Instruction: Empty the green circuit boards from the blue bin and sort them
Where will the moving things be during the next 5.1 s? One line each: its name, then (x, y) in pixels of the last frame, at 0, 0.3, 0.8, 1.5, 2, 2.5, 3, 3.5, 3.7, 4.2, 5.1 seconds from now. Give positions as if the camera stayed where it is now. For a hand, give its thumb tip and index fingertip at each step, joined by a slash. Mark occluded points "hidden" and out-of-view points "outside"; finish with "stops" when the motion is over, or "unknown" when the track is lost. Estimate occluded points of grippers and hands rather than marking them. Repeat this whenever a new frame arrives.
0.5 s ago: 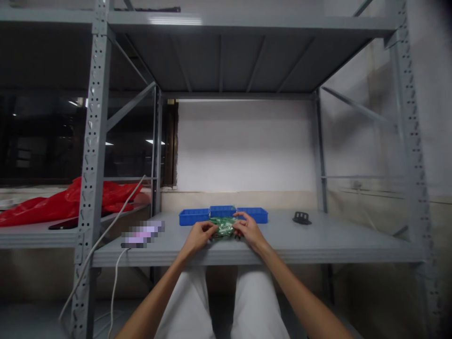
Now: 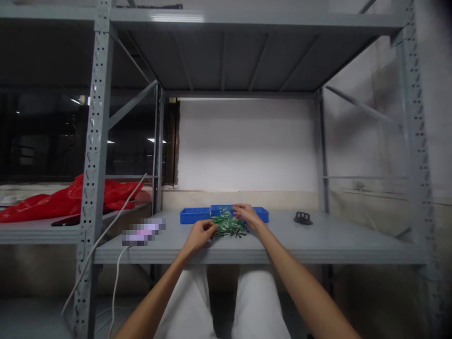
small green circuit board: (227, 216) (227, 219) (222, 217) (227, 199) (224, 203) hidden hidden hidden hidden hidden hidden
left hand: (218, 225)/(216, 232) (219, 226)/(216, 233) (219, 227)/(217, 233) (220, 228)/(218, 235) (220, 229)/(218, 235) (220, 229)/(219, 236) (221, 230)/(219, 236) (221, 230)/(219, 236) (220, 227)/(218, 233) (204, 215)/(205, 212) (202, 214)/(206, 213)
right hand: (233, 207)/(232, 207) (232, 215)/(228, 213) (225, 215)/(222, 214) (227, 201)/(227, 197) (224, 204)/(223, 202) (226, 214)/(224, 208) (223, 216)/(221, 211) (230, 215)/(221, 210) (230, 214)/(221, 211) (238, 207)/(234, 203) (248, 215)/(241, 212)

